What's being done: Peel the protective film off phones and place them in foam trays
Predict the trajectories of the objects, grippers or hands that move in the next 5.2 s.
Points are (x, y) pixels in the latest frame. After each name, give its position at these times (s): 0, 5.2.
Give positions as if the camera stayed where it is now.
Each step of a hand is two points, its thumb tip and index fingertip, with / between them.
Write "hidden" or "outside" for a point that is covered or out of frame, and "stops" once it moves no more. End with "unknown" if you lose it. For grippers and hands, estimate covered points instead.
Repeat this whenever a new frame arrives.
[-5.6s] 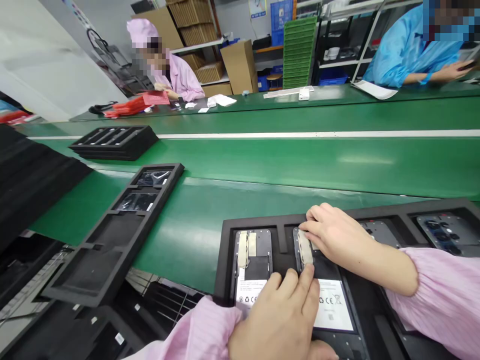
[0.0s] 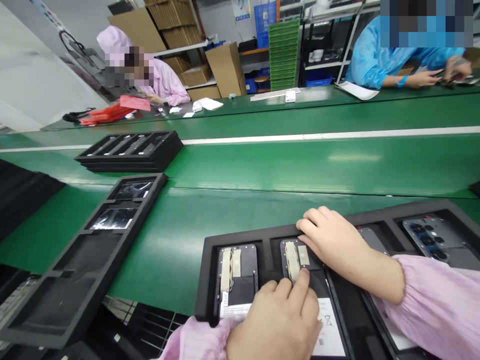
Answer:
black foam tray: (345, 285) (368, 315)
right hand: (305, 233)/(302, 233) outside

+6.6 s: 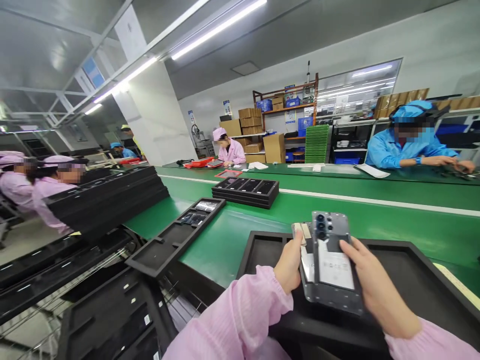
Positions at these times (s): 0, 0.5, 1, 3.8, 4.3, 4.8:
bunch of dark smartphones: (330, 262) (313, 269) (320, 287) hidden hidden (372, 253)
stack of foam trays filled with phones: (246, 191) (246, 191) (246, 191) hidden (219, 247) (214, 245)
left hand: (305, 230)/(313, 242) (319, 289)/(294, 232) (323, 314)/(302, 250) unknown
right hand: (335, 242)/(331, 235) (307, 279)/(314, 241) (312, 287)/(309, 266) unknown

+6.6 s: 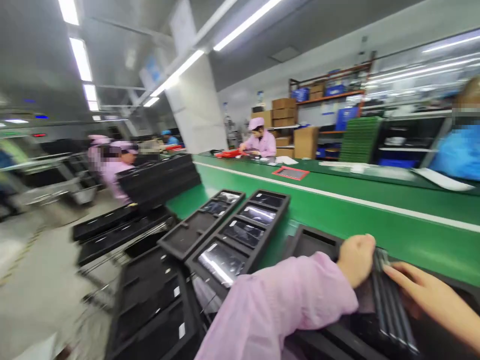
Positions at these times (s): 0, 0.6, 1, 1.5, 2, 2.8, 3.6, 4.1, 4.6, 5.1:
bunch of dark smartphones: (390, 300) (377, 289) (380, 297) (382, 311) (428, 275) outside outside outside outside outside
left hand: (374, 239)/(373, 252) (374, 241)/(373, 245) (374, 248)/(379, 246) (380, 253)/(382, 249) (384, 258)/(385, 244) outside/(399, 333) outside/(409, 346) outside/(406, 343) outside/(381, 329) (391, 356)/(388, 334)
right hand: (379, 262)/(374, 258) (383, 254)/(368, 252) (382, 256)/(376, 249) (400, 297)/(363, 274) (407, 288)/(417, 273) outside/(440, 354) outside outside outside/(412, 354) outside/(410, 359)

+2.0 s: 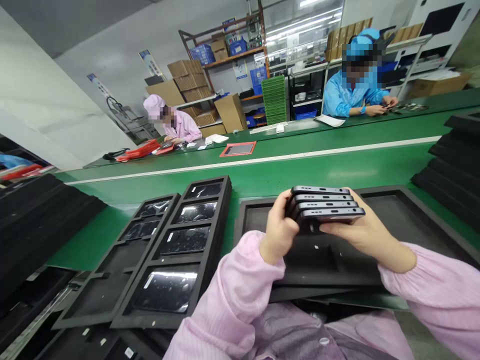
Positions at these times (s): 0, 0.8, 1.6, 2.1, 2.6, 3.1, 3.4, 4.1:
bunch of dark smartphones: (324, 205) (330, 276) (339, 293) (338, 288) (324, 282) (327, 282) (330, 274) (299, 225)
left hand: (292, 211)/(297, 192) (330, 281)/(317, 258) (330, 297)/(322, 268) (331, 294)/(320, 265) (320, 285)/(307, 264) (316, 279)/(311, 264) (323, 284)/(313, 254) (294, 230)/(313, 227)
right hand: (315, 222)/(319, 205) (355, 314)/(337, 263) (367, 346)/(344, 280) (356, 329)/(337, 272) (325, 294)/(325, 270) (334, 279)/(325, 272) (337, 299)/(325, 259) (296, 191)/(291, 181)

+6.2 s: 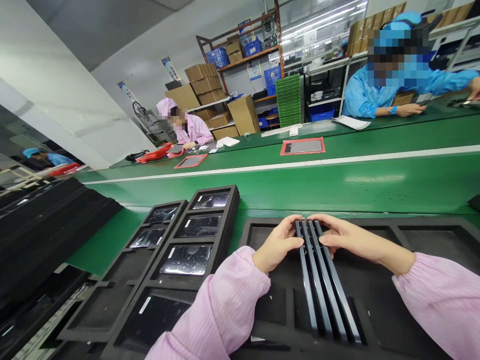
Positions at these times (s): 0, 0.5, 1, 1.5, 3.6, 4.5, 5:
bunch of dark smartphones: (325, 280) (323, 278) (326, 279) (326, 277) outside outside outside
clear protective film: hidden hidden hidden hidden (384, 357) outside hidden
left hand: (306, 244)/(303, 220) (308, 236)/(303, 221) (311, 253)/(305, 220) (316, 251)/(305, 217) outside outside outside
right hand: (316, 239)/(305, 223) (310, 235)/(306, 224) (317, 249)/(305, 223) (312, 251)/(303, 221) outside outside unknown

